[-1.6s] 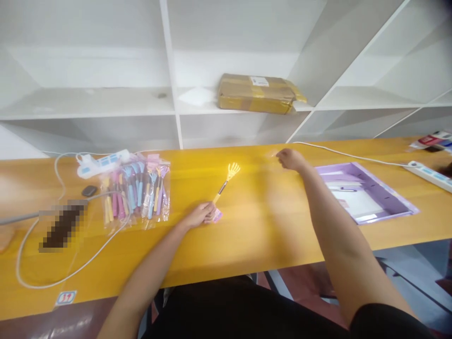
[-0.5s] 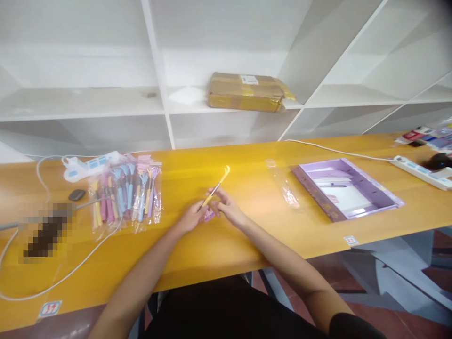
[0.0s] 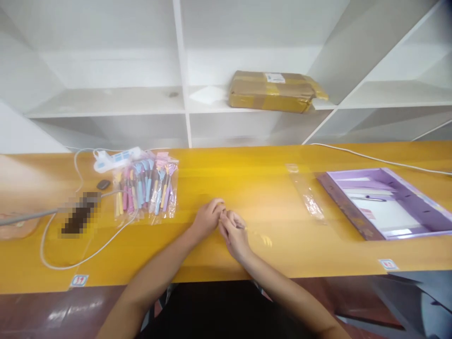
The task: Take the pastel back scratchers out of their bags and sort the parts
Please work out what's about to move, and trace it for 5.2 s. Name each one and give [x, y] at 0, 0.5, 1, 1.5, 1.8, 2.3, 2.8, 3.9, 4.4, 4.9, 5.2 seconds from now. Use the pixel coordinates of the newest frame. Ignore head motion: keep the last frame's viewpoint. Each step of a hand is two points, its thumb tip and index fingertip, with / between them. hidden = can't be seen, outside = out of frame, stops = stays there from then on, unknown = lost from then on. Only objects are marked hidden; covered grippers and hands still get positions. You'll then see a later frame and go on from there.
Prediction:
yellow back scratcher with metal shaft: [239, 226] [237, 262] [238, 267] [240, 269] [242, 274] [243, 260] [236, 251] [241, 273] [322, 288] [274, 178] [265, 177]
yellow handle sleeve: [221, 216] [220, 232] [220, 233] [218, 235] [216, 236] [207, 234] hidden [211, 232] [188, 200] [212, 198] [212, 198]
left hand: [222, 211]/[223, 213] [229, 222]/[219, 227] [235, 222]/[223, 228] [232, 221]/[224, 228] [233, 221]/[226, 228] [229, 219]/[222, 224] [225, 216]/[219, 223] [234, 227]/[223, 226] [204, 193]/[202, 198] [210, 203]/[212, 190] [211, 203]/[217, 197]
right hand: [222, 214]/[233, 229] [214, 245]/[232, 256] [218, 251]/[236, 263] [219, 253]/[236, 266] [219, 257]/[236, 270] [220, 244]/[229, 259] [206, 232]/[220, 251] [217, 253]/[230, 270] [346, 285]/[312, 293] [272, 183]/[271, 186] [267, 179]/[268, 178]

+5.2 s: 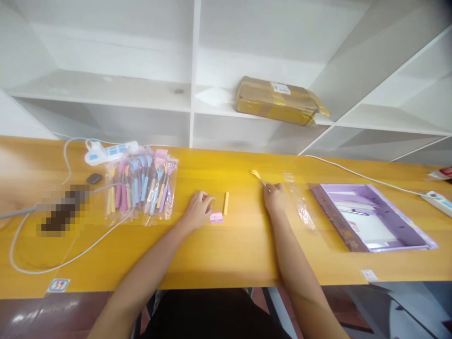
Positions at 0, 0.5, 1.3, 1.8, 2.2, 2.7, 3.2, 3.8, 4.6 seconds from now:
yellow back scratcher with metal shaft: [263, 184] [273, 190] stops
yellow handle sleeve: [226, 202] [245, 211] [243, 200] [241, 195] [236, 189] stops
purple back scratcher with metal shaft: [167, 180] [167, 180] [167, 180] [167, 180] [177, 178] [203, 224] [198, 216] [196, 222] [197, 225]
purple handle sleeve: [163, 200] [163, 200] [163, 200] [169, 215] [175, 229] [183, 249] [178, 243] stops
clear plastic bag: [167, 189] [167, 189] [167, 189] [167, 189] [176, 183] [199, 233] [196, 216] [195, 222] [197, 223]
pink label card: hidden hidden hidden hidden hidden [215, 196] [209, 201] [212, 201] [220, 204]
left hand: [210, 207]/[215, 201] [208, 206]/[215, 204] [207, 207]/[213, 204] [182, 184]/[176, 173] [174, 190]/[178, 177] [209, 211]/[210, 205] [210, 208]/[210, 203] [211, 212]/[213, 204] [215, 216]/[218, 211]
right hand: [265, 187]/[266, 186] [252, 193]/[257, 197] [244, 192]/[245, 189] [239, 196]/[239, 190] [234, 199]/[230, 194] [214, 200]/[214, 191] [216, 198]/[213, 193] [214, 204]/[216, 195] [227, 200]/[226, 202]

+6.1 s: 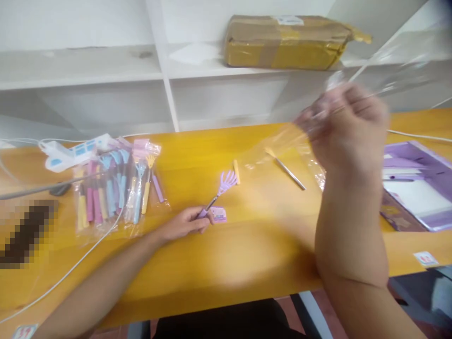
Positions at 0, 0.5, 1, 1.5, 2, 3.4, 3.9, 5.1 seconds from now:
purple back scratcher with metal shaft: [215, 198] [215, 194] [217, 194] [214, 189] [216, 182] [202, 241] [198, 264] [200, 281]
purple handle sleeve: [202, 215] [200, 215] [201, 214] [203, 207] [203, 203] hidden [188, 232] [187, 233]
clear plastic bag: hidden [321, 168] [329, 178] stops
left hand: [210, 221]/[212, 224] [205, 210]/[209, 221] [206, 211]/[209, 222] [205, 209]/[202, 220] [203, 204]/[197, 218] [199, 212]/[189, 220] [201, 219]/[190, 226] [198, 218]/[189, 226]
right hand: [320, 104]/[320, 114] [323, 154]/[323, 159] [328, 156]/[343, 157] [202, 215]/[214, 218] [199, 194]/[217, 198] unknown

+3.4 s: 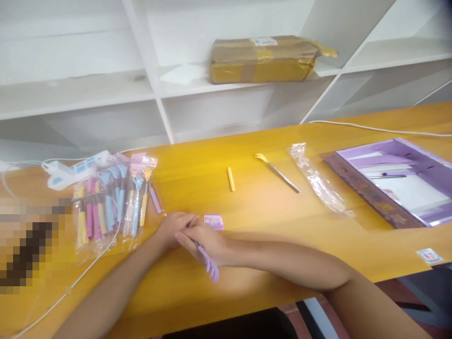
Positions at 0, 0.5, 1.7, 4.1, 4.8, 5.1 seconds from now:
purple back scratcher with metal shaft: [201, 250] [196, 274] [198, 292] [327, 249] [276, 161] [276, 170]
purple handle sleeve: hidden [186, 242] [184, 243] [197, 230] [192, 229] [192, 226]

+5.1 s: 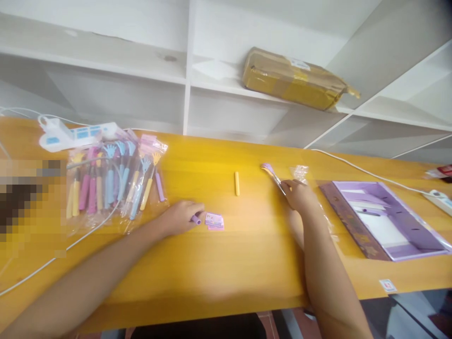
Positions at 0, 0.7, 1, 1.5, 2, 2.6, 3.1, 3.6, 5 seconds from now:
purple handle sleeve: [196, 219] [200, 199] [212, 188] [225, 176] [228, 175] [226, 176] [231, 179] stops
yellow back scratcher with metal shaft: [153, 173] [153, 173] [153, 173] [153, 173] [153, 173] [147, 174] [199, 186] [245, 199] [226, 218]
clear plastic bag: [151, 180] [151, 180] [151, 180] [151, 180] [151, 180] [145, 180] [196, 193] [260, 184] hidden
left hand: [199, 216]/[196, 220] [202, 208]/[208, 191] [200, 206]/[207, 195] [155, 166]/[157, 164] [154, 173]/[149, 163] [144, 184]/[142, 174] [196, 195]/[191, 179] [217, 240]/[216, 229] [216, 229]/[213, 237]
right hand: [283, 184]/[280, 185] [197, 215]/[196, 195] [206, 200]/[205, 197] [228, 184]/[227, 184] [224, 185]/[223, 189] [225, 186]/[224, 190] [225, 181]/[215, 182] [292, 156]/[266, 166] unknown

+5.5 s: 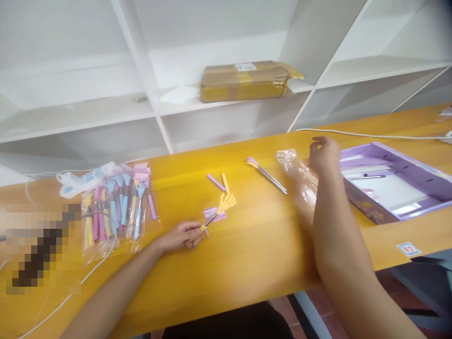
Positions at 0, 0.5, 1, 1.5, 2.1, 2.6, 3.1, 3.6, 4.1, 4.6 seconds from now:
yellow back scratcher with metal shaft: [212, 218] [193, 201] [198, 223] [196, 234] [197, 246] [196, 250] [196, 257] [197, 275] [200, 288] [207, 306]
left hand: [202, 230]/[206, 238] [189, 216]/[196, 219] [187, 221]/[192, 214] [189, 217]/[186, 225] [183, 218]/[182, 228] [188, 222]/[192, 223] [196, 225]/[185, 234] [197, 227]/[188, 237] [197, 228]/[190, 237] [192, 223]/[184, 232]
right hand: [312, 144]/[312, 145] [199, 193]/[218, 195] [183, 224]/[192, 233] [183, 228]/[193, 236] [184, 236]/[192, 235] [177, 248]/[179, 253] [172, 257]/[194, 260] [174, 270]/[196, 278] [178, 283]/[198, 292] [186, 325]/[211, 328]

